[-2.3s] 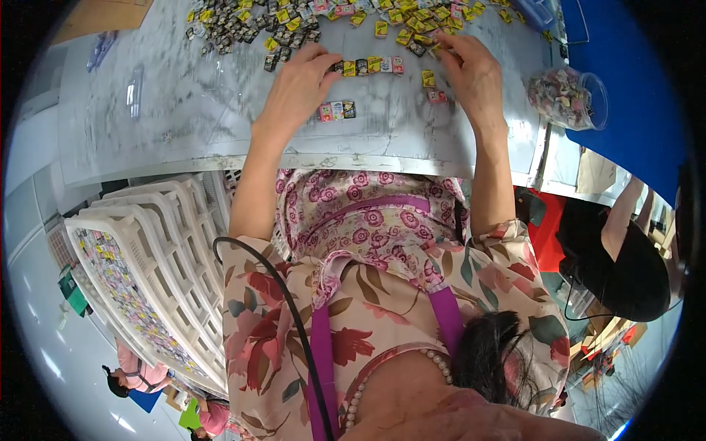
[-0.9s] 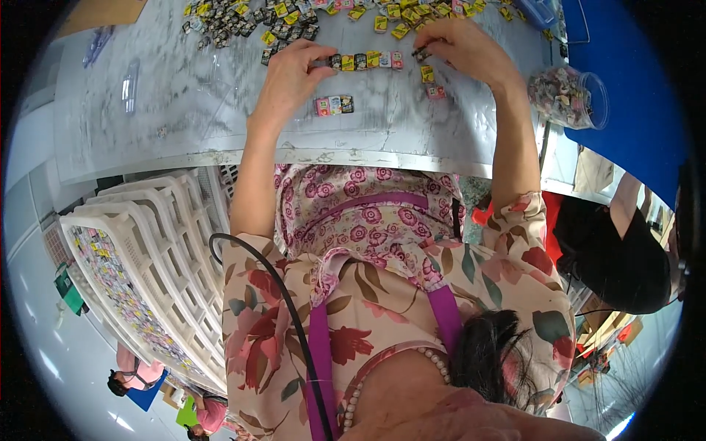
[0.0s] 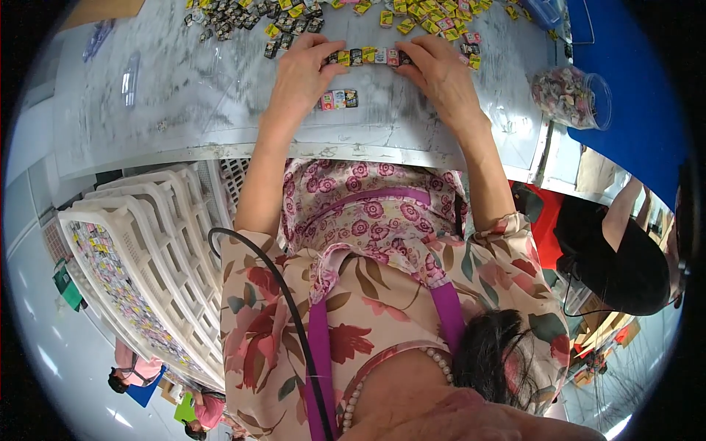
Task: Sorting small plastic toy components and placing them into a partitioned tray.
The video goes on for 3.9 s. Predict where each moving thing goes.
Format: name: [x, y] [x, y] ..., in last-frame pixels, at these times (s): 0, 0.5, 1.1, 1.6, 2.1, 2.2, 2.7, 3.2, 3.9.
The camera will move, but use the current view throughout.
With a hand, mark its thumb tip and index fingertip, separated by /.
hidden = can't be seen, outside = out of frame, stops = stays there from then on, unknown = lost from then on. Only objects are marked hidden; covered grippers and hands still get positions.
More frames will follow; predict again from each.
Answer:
clear partitioned plastic tray: [340, 108] [340, 108] [340, 108] [338, 104] [337, 101] [337, 99] [334, 94] [329, 95] [351, 91]
row of small colorful toy tiles: [368, 56] [364, 54] [338, 117] [333, 113] [334, 108] [335, 107] [333, 102] [339, 99] [357, 91]
small black toy tile: [404, 57] [397, 54] hidden hidden [369, 103] [370, 101] [369, 92] [366, 88] [365, 86]
left hand: [343, 68]/[342, 46] [342, 65]/[344, 48] [314, 129]/[317, 108] [316, 124]/[315, 106] [315, 120]/[309, 103] [316, 120]/[309, 103] [312, 120]/[309, 102] [320, 115]/[319, 103] [357, 126]/[350, 81]
right hand: [402, 67]/[401, 45] [394, 63]/[391, 44] [375, 127]/[366, 106] [373, 122]/[367, 105] [371, 117]/[370, 105] [371, 116]/[370, 104] [371, 105]/[370, 94] [369, 105]/[366, 95] [374, 118]/[370, 87]

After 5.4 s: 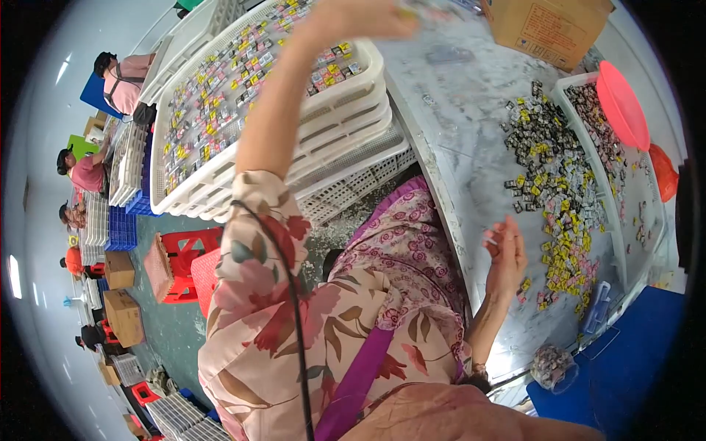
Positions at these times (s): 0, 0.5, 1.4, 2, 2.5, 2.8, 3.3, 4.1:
clear partitioned plastic tray: [425, 14] [290, 8] hidden hidden hidden hidden hidden hidden
clear partitioned plastic tray: hidden hidden [464, 137] [440, 148] [518, 269] [509, 270] stops
small pink toy tile: [521, 298] [521, 298] [521, 298] [521, 298] [521, 293] [522, 294] [523, 276] [522, 246]
small yellow toy tile: [525, 284] [525, 284] [525, 284] [525, 284] [525, 284] [525, 284] [527, 243] [521, 241]
small black toy tile: hidden hidden [516, 206] [516, 206] [516, 206] [516, 207] [515, 208] [515, 232]
left hand: [410, 28]/outside [278, 13]/outside [465, 122]/[464, 111] [432, 133]/[431, 127] [502, 257]/[506, 257] [508, 232]/[517, 231] [509, 214]/[515, 204] [509, 236]/[519, 232]
right hand: [511, 230]/[507, 216] [490, 258]/[490, 249] [478, 259]/[476, 248] [504, 268]/[509, 257] [514, 298]/[527, 292] [514, 296]/[526, 289] [521, 247]/[526, 244] [514, 247]/[523, 241]

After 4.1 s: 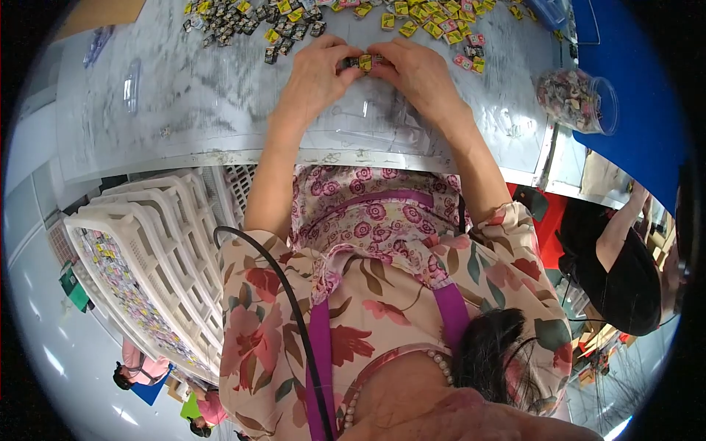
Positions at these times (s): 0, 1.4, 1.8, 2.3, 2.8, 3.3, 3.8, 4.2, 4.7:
small pink toy tile: [376, 61] [387, 120] stops
small yellow toy tile: [365, 63] [375, 124] stops
small black toy tile: [351, 63] [361, 124] stops
small pink toy tile: [463, 62] [453, 57] [348, 64] [348, 64] [348, 64] [346, 68] stops
small black toy tile: hidden hidden [357, 49] [348, 48] [357, 67] [357, 64] [355, 72] [358, 81] [358, 81]
small black toy tile: hidden hidden [287, 61] [318, 71] [318, 71] [319, 74] [326, 71] [333, 77] [333, 77]
small black toy tile: hidden hidden [296, 49] [319, 51] [301, 62] [307, 75] [312, 70] [309, 75] [256, 62]
small yellow toy tile: [479, 65] hidden [374, 64] stops
small yellow toy tile: hidden hidden hidden hidden hidden hidden [387, 19] [387, 20] [392, 51]
left hand: [356, 69]/[359, 52] [300, 71]/[296, 50] [297, 59]/[289, 40] [310, 55]/[313, 37] [302, 68]/[296, 60] [318, 82]/[317, 60] [326, 78]/[321, 59] [316, 80]/[316, 60] [355, 23]/[357, 8]
right hand: [375, 70]/[375, 51] [460, 63]/[466, 45] [371, 69]/[370, 49] [367, 52]/[356, 34] [370, 67]/[363, 53] [361, 71]/[353, 55] [376, 71]/[364, 55] [395, 40]/[386, 25] [400, 53]/[392, 40]

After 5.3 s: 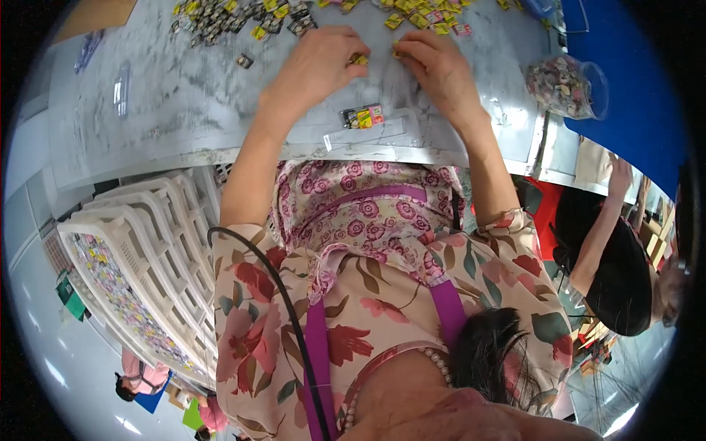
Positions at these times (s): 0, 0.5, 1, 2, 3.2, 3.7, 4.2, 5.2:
small yellow toy tile: [360, 60] [360, 71] [360, 71] [360, 71] [360, 71] [360, 71] [361, 71] [356, 76]
small yellow toy tile: [397, 54] [426, 46] stops
small pink toy tile: hidden hidden hidden [307, 63] [312, 79] stops
small white toy tile: hidden hidden hidden hidden hidden [287, 57] [298, 82] [301, 87]
small gray toy tile: hidden hidden hidden hidden hidden [378, 35] [374, 66] hidden
left hand: [361, 68]/[362, 54] [364, 49]/[370, 37] [428, 22]/[421, 18] [313, 63]/[310, 50] outside [286, 63]/[283, 48] [293, 91]/[286, 75] [314, 93]/[311, 75]
right hand: [405, 58]/[400, 45] [458, 37]/[455, 25] [463, 38]/[464, 24] [345, 88]/[336, 62] outside [380, 43]/[377, 25] [376, 80]/[369, 53] [360, 84]/[352, 66]

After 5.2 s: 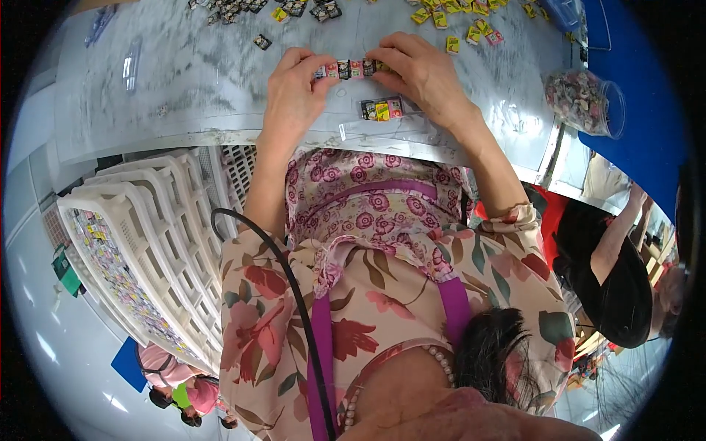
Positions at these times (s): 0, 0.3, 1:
small pink toy tile: [356, 68] [374, 115] [380, 121]
small black toy tile: [368, 67] [387, 115] [392, 121]
small black toy tile: [344, 69] [361, 115] [369, 122]
small yellow toy tile: [379, 66] [397, 114] hidden
small pink toy tile: [332, 71] [347, 116] [355, 122]
small white toy tile: [320, 73] [336, 119] [345, 124]
left hand: [333, 80]/[331, 61] [346, 126]/[344, 105] [355, 131]/[352, 114]
right hand: [381, 75]/[375, 56] [403, 123]/[394, 100] [404, 133]/[397, 111]

